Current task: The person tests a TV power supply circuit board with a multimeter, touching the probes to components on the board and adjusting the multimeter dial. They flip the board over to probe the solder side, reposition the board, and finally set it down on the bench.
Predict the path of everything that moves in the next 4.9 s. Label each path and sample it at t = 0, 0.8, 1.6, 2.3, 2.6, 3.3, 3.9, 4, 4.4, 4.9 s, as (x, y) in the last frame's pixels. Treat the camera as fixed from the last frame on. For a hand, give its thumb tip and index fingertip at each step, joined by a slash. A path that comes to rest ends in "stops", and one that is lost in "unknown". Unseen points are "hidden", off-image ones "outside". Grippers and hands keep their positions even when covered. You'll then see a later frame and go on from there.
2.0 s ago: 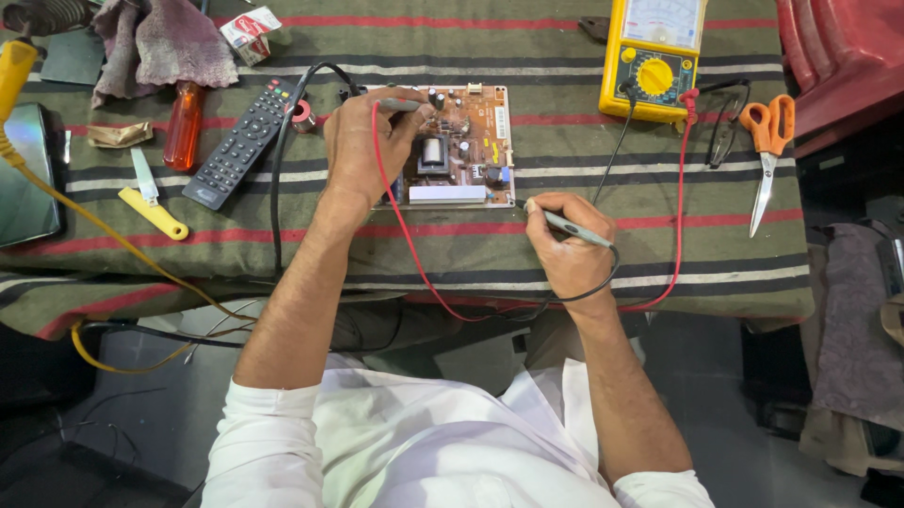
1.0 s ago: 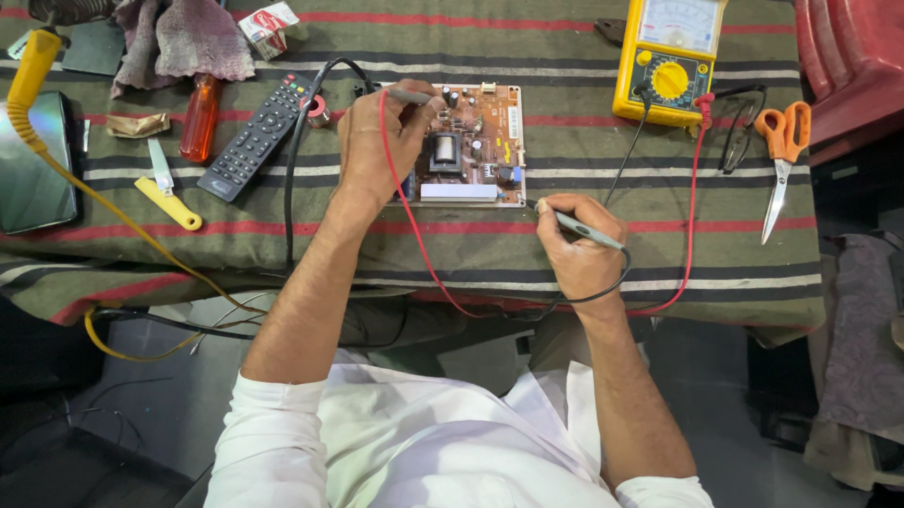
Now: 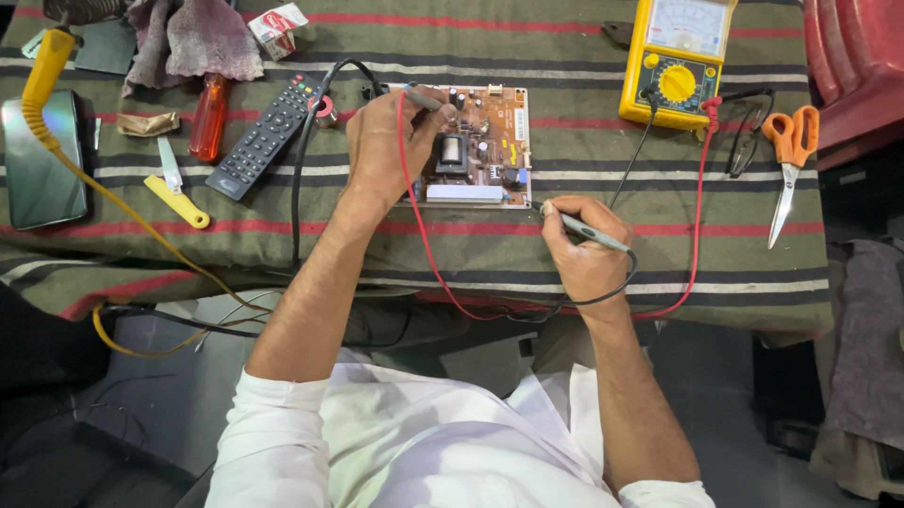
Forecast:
grey multimeter probe with red lead: (425, 100) (426, 102) (426, 102) (427, 103) (395, 97) (468, 303) (465, 286) (464, 287) (463, 296) (437, 314)
left hand: (448, 110)/(444, 96) (449, 111)/(443, 101) (450, 111)/(444, 100) (451, 109)/(445, 98) (432, 95)/(429, 88) (484, 275)/(485, 257) (488, 266)/(477, 251) (486, 267)/(476, 252) (485, 273)/(476, 259) (465, 293)/(461, 275)

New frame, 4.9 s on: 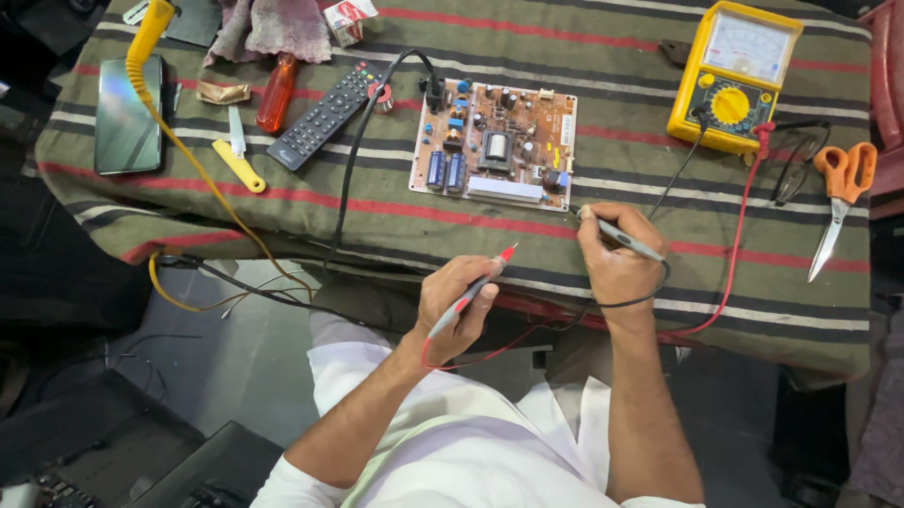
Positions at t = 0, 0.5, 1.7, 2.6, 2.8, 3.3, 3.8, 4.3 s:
grey multimeter probe with red lead: (468, 296) (393, 270) (788, 223) (788, 217) (787, 219) (810, 241) stops
grey multimeter probe with black lead: (623, 237) (622, 238) (789, 245) (752, 202) (749, 205) (754, 212) stops
left hand: (495, 285)/(493, 266) (420, 245)/(415, 232) (502, 309)/(485, 303) (360, 267)/(348, 268) (358, 264)/(348, 266) (377, 232)/(368, 231) (165, 286)/(182, 281) (203, 262)/(178, 253)
right hand: (587, 211)/(592, 210) (587, 211)/(592, 211) (786, 225)/(775, 197) (758, 216)/(780, 184) (752, 213)/(774, 191) (644, 196)/(647, 184) (643, 181)/(649, 179) (652, 179)/(657, 183)

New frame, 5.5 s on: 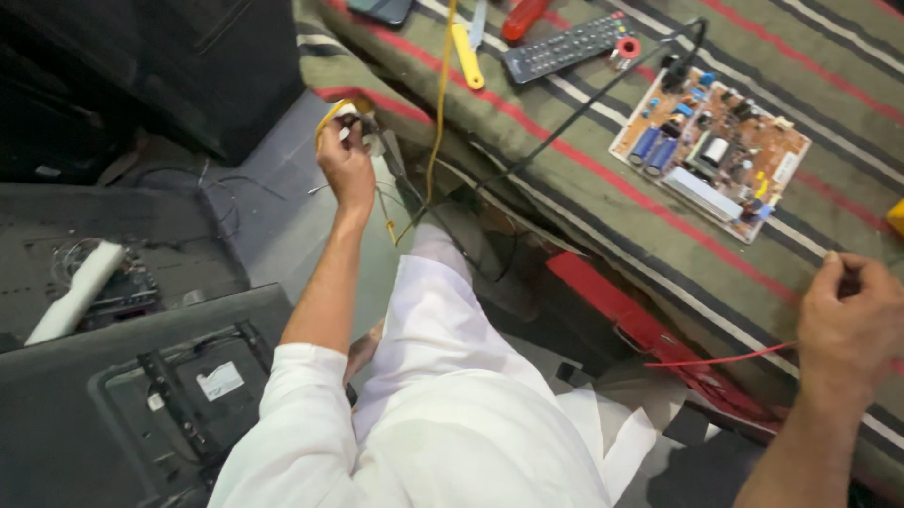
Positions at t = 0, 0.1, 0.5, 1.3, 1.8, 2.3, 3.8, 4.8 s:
black power cord: (514, 167) (513, 164) (504, 171) (660, 125) (660, 125) (683, 116) (663, 153) (657, 159)
left hand: (356, 125)/(351, 121) (358, 132)/(350, 129) (340, 137)/(340, 131) (581, 165)/(585, 148) (662, 15)/(682, 3) (697, 42)/(691, 40) (660, 63)/(680, 33) outside
right hand: (831, 268)/(831, 273) (833, 274)/(831, 274) (827, 264)/(831, 268) (709, 181)/(719, 149) (695, 176)/(692, 157) (693, 175)/(690, 161) (690, 177)/(686, 163) (691, 178)/(687, 171)

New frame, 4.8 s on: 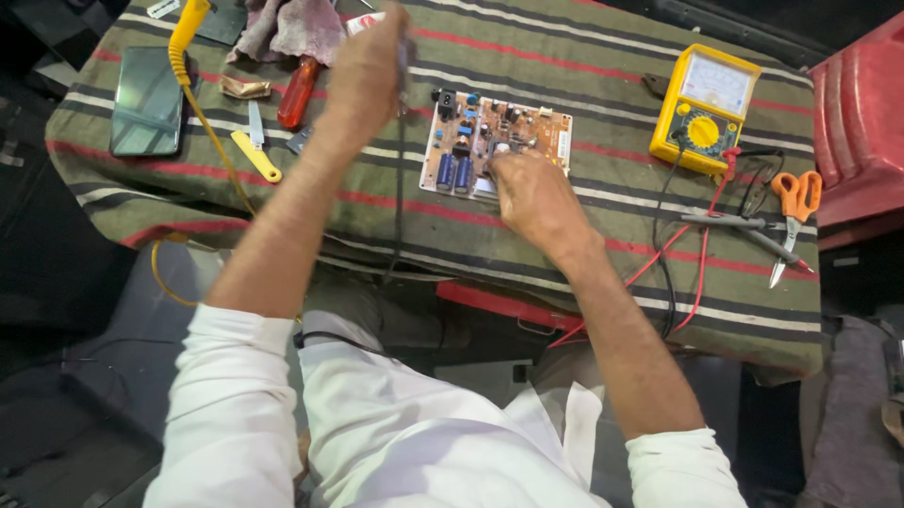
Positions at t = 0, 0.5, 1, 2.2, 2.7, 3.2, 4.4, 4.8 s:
black power cord: (398, 212) (369, 184) (408, 260) (406, 322) (334, 239) (313, 154) (277, 168) (277, 168)
left hand: (390, 48)/(393, 33) (258, 14)/(260, 3) unknown
right hand: (501, 182)/(496, 177) (373, 252)/(373, 204) (515, 257)/(478, 226) unknown

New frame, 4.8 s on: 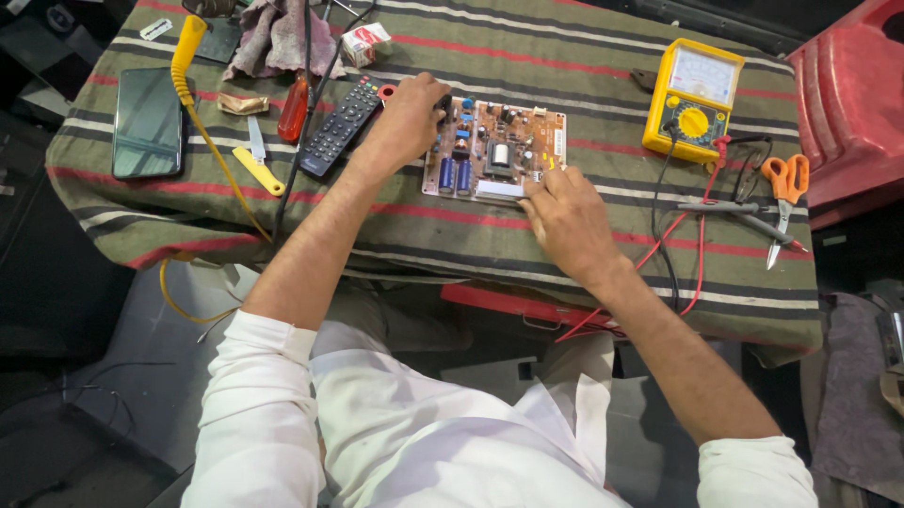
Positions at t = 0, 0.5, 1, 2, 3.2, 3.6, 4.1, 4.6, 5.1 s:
TV power supply circuit board: (494, 151) (505, 139) (543, 112) (551, 97) (537, 137) (532, 128) (534, 124) (527, 132) (525, 131)
left hand: (438, 114)/(448, 90) (433, 102)/(456, 63) (461, 92)/(474, 48) (466, 70)/(465, 73) (456, 132)/(453, 148) (464, 45)/(470, 64) (465, 47)/(467, 66) (459, 67)/(459, 78) (446, 76)/(439, 81)
right hand: (523, 209)/(524, 186) (532, 213)/(533, 189) (571, 186)/(570, 171) (622, 117)/(620, 109) (598, 57)/(583, 85) (614, 57)/(582, 73) (625, 51)/(590, 67) (615, 62)/(583, 79) (622, 60)/(627, 53)

